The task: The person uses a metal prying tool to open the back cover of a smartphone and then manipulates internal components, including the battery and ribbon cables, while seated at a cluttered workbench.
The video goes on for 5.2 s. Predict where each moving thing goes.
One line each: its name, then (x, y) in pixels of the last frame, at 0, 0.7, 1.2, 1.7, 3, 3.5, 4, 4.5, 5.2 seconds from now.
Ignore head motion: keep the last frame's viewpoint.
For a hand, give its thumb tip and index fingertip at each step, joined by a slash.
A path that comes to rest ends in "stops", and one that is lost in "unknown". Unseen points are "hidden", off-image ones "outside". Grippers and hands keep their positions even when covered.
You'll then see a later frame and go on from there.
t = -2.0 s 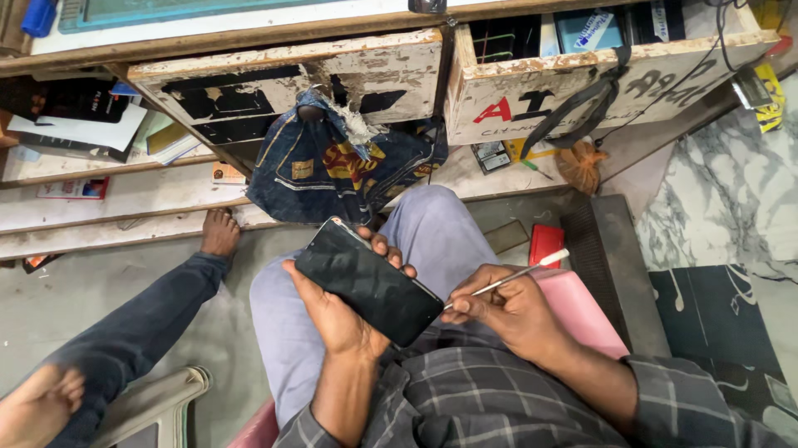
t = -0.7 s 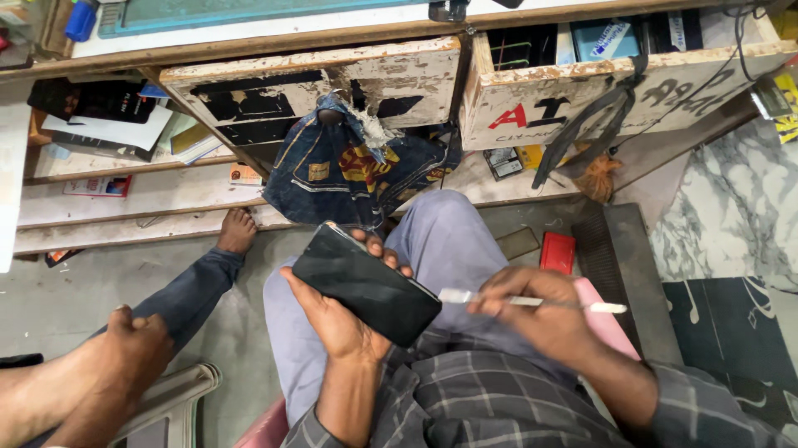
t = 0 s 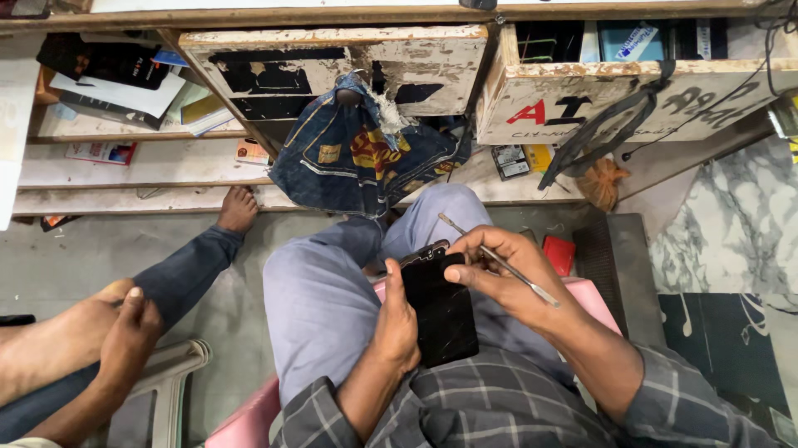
black smartphone: (440, 305) (413, 298) (407, 268) (436, 264) (438, 265) (438, 263) (435, 264) (449, 268) (440, 267)
thin metal prying tool: (499, 259) (505, 268) (479, 286) (520, 314) (516, 322) (500, 323) (495, 325) (473, 299) (466, 296)
left hand: (390, 264)/(439, 259) (344, 254)/(433, 255) (344, 242)/(401, 220) (396, 234)/(412, 236) (413, 236)/(421, 241) (420, 237)/(423, 239) (415, 237)/(422, 242) (440, 242)/(437, 238) (418, 240)/(428, 242)
right hand: (445, 275)/(446, 258) (469, 281)/(453, 252) (438, 302)/(440, 254) (478, 299)/(469, 274) (483, 309)/(475, 293) (480, 313)/(472, 295) (481, 322)/(470, 298) (508, 344)/(481, 309) (489, 335)/(472, 304)

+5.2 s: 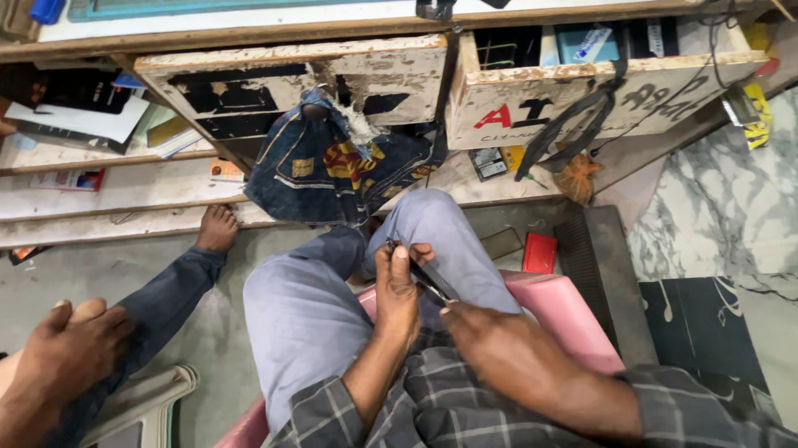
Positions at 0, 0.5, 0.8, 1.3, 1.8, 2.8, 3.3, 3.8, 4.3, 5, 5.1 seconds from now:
thin metal prying tool: (446, 301) (455, 307) (450, 307) (539, 336) (477, 276) (479, 269) (483, 270) (479, 270) (483, 268) (528, 322) (525, 325)
left hand: (398, 249)/(409, 250) (407, 249)/(414, 250) (400, 251)/(410, 249) (404, 244)/(410, 246) (404, 241)/(411, 238) (393, 246)/(412, 239) (391, 250)/(414, 238) (428, 256)/(415, 232) (426, 261)/(406, 229) (400, 250)/(388, 240) (404, 250)/(391, 239)
right hand: (471, 339)/(453, 309) (477, 349)/(465, 320) (470, 346)/(465, 322) (501, 326)/(488, 306) (446, 310)/(454, 283) (454, 304)/(448, 269) (454, 306)/(450, 273) (453, 305)/(458, 277) (454, 297)/(454, 266) (495, 317)/(486, 299) (491, 318)/(484, 299)

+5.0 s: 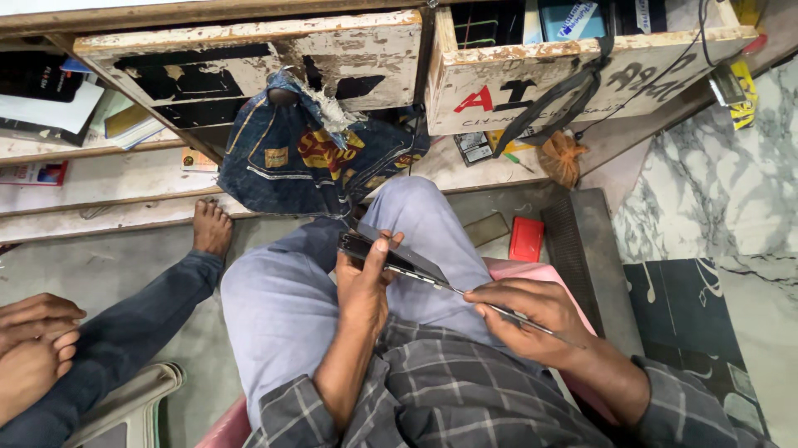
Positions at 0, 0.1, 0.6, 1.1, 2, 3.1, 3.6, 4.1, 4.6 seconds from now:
black smartphone: (393, 259) (394, 260) (397, 259) (398, 260) (405, 261) (414, 263) (416, 267) (421, 262) (420, 248)
thin metal prying tool: (514, 316) (510, 319) (480, 323) (525, 315) (497, 317) (497, 287) (480, 271) hidden hidden
left hand: (381, 242)/(369, 231) (385, 242)/(372, 230) (393, 237)/(373, 233) (390, 238)/(373, 236) (408, 247)/(381, 234) (413, 264)/(395, 222) (414, 258)/(402, 224) (421, 235)/(407, 227) (443, 232)/(383, 195)
right hand: (480, 311)/(470, 293) (476, 312)/(468, 293) (472, 319)/(449, 294) (495, 310)/(482, 293) (484, 320)/(476, 301) (454, 310)/(454, 247) (457, 320)/(438, 261) (458, 294)/(442, 263) (463, 273)/(435, 267)

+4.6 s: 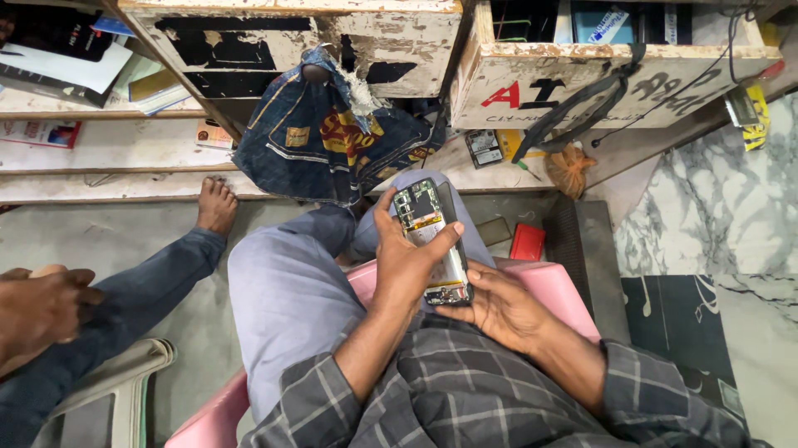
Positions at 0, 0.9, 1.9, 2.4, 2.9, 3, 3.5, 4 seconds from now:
black smartphone: (431, 243) (423, 238) (405, 235) (417, 239) (413, 244) stops
thin metal prying tool: hidden hidden (494, 277) (490, 274) (492, 267) (490, 262) (492, 258) (499, 263)
left hand: (458, 227)/(399, 187) (449, 227)/(389, 186) (398, 220)/(391, 206) (409, 222)/(403, 210) (415, 227)/(399, 218) (413, 226)/(397, 217) (408, 226)/(393, 214) (394, 220)/(388, 210)
right hand: (472, 271)/(443, 263) (465, 269)/(439, 258) (462, 276)/(465, 269) (462, 266)/(468, 261) (468, 262)/(469, 260) (467, 263)/(466, 263) (472, 261)/(467, 265) (473, 262)/(477, 256)

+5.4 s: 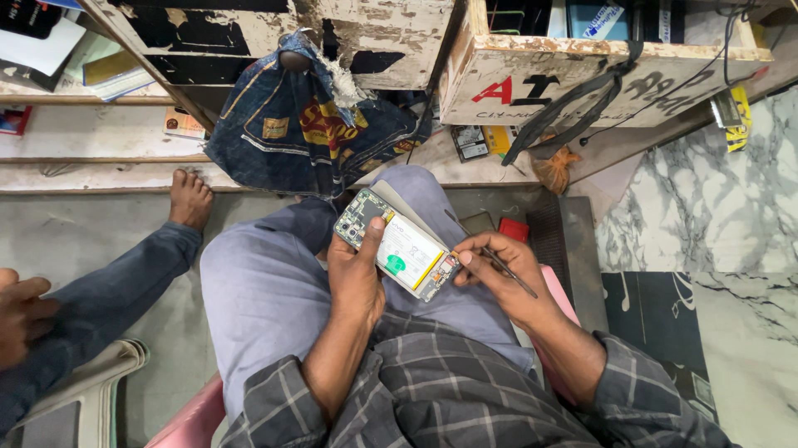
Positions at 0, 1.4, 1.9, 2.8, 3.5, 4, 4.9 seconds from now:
left hand: (377, 221)/(372, 210) (380, 221)/(375, 211) (373, 222)/(365, 210) (374, 223)/(366, 212) (371, 223)/(363, 212) (369, 221)/(361, 210) (372, 224)/(335, 184)
right hand: (466, 255)/(456, 253) (463, 253)/(458, 253) (465, 253)/(456, 249) (463, 253)/(455, 252) (461, 260)/(453, 250) (452, 267)/(448, 240) (465, 252)/(457, 228)

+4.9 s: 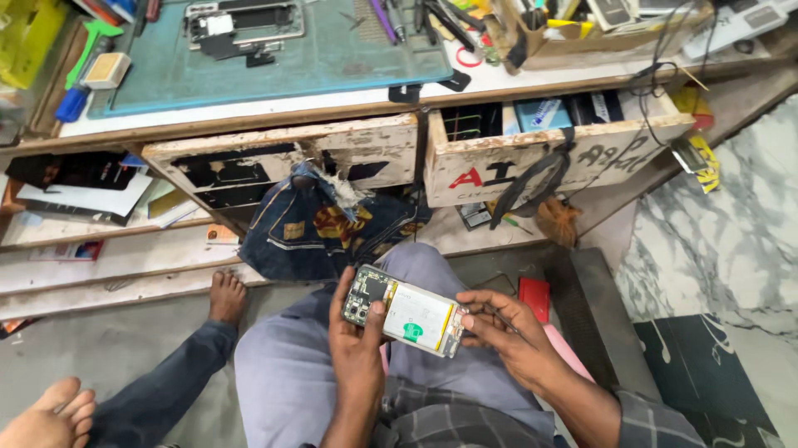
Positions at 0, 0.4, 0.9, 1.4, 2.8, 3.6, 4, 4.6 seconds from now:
black smartphone: (405, 311) (442, 347) (435, 376) (411, 357) (410, 349) (362, 297) (366, 273) (376, 278)
thin metal prying tool: (496, 319) (514, 285) (496, 307) (528, 329) hidden (371, 109) (343, 39) outside
left hand: (380, 304)/(348, 271) (351, 316)/(404, 339) (389, 316)/(461, 338) (362, 307)/(440, 310) (411, 313)/(438, 348) (328, 245)/(396, 259) (323, 225)/(401, 237) (352, 221)/(414, 246)
right hand: (467, 321)/(459, 299) (485, 295)/(475, 278) (462, 310)/(449, 296) (502, 335)/(497, 312) unknown

